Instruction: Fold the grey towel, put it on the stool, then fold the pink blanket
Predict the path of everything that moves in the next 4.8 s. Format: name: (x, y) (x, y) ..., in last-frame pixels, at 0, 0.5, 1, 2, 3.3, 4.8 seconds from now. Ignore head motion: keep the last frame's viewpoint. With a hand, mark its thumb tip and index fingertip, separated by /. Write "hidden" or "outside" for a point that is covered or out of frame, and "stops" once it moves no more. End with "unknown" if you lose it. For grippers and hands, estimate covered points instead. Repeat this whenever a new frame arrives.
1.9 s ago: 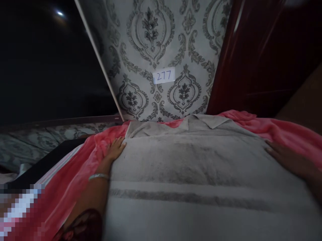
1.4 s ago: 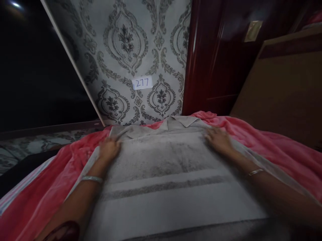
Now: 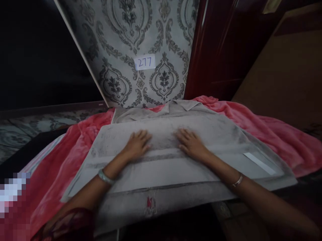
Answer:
left hand: (147, 143)/(148, 135) (153, 154)/(155, 143) (152, 155)/(154, 146) (102, 172)/(94, 162) (100, 172)/(98, 161) (119, 163)/(118, 151)
right hand: (180, 142)/(176, 132) (224, 152)/(223, 143) (172, 187)/(164, 171) unknown

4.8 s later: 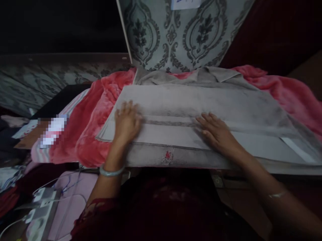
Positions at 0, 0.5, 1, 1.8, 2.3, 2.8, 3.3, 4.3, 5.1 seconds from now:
grey towel: (187, 117) (187, 117) (187, 117) (183, 108) (187, 107) (188, 110) (192, 110) (206, 99) (211, 97)
left hand: (140, 119)/(138, 108) (160, 129)/(161, 119) (157, 128)/(159, 116) (157, 129)/(163, 114) (157, 128)/(162, 114) (225, 117)/(228, 110) (230, 100)/(224, 97) (229, 82)/(224, 84) (223, 85)/(222, 84)
right hand: (200, 133)/(193, 121) (217, 144)/(215, 131) (243, 126)/(246, 115) (293, 130)/(293, 128) (295, 130)/(296, 128) (295, 131)/(296, 129) (293, 130)/(292, 131) (301, 127)/(297, 129) (298, 129)/(298, 130)

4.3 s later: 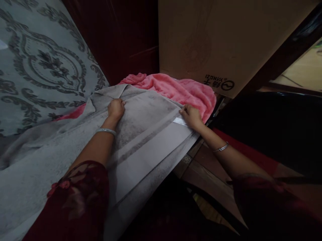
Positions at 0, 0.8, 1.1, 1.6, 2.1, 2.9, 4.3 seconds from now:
left hand: (124, 104)/(123, 105) (122, 107)/(123, 105) (135, 113)/(135, 106) (140, 118)/(135, 109) (141, 119)/(135, 111) (60, 156)/(59, 145) (28, 169)/(12, 172)
right hand: (180, 112)/(180, 113) (180, 114)/(182, 112) (159, 129)/(155, 118) (145, 118)/(141, 109) (140, 106)/(139, 101) (140, 108)/(140, 103) (148, 99)/(148, 95)

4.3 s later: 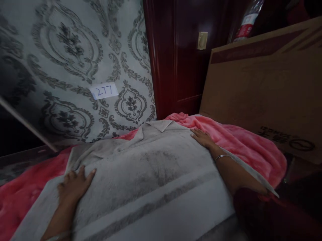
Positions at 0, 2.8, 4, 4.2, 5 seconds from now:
grey towel: (148, 187) outside (163, 205) (162, 200) (164, 196)
left hand: (93, 169)/(83, 167) outside/(27, 219) (99, 194)/(102, 183) (103, 194)/(105, 183) (113, 192)/(109, 176)
right hand: (192, 134)/(191, 129) (208, 171)/(202, 159) (156, 173)/(151, 160) (158, 175)/(154, 165) (159, 171)/(159, 160)

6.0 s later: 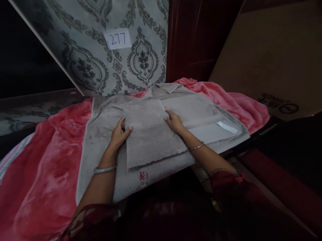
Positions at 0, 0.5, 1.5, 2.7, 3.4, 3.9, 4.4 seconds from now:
grey towel: (169, 130) (169, 130) (166, 133) (166, 133) (162, 129) (167, 132) (165, 131)
right hand: (165, 119)/(164, 111) (165, 119)/(164, 111) (143, 118)/(143, 111) (163, 111)/(163, 105) (218, 114)/(219, 113) (219, 110)/(213, 109) (165, 137)/(156, 132)

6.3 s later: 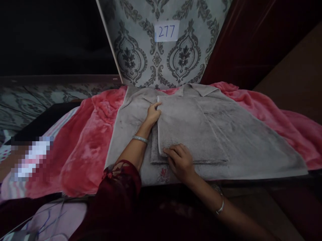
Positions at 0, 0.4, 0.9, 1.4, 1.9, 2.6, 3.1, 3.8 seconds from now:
grey towel: (184, 129) (182, 129) (181, 129) (177, 133) stops
right hand: (170, 154)/(162, 152) (165, 154)/(159, 153) (163, 156)/(158, 154) (173, 149)/(167, 132) (191, 131)/(185, 118) (189, 155)/(180, 136) (187, 149)/(178, 135) (171, 169)/(156, 150)

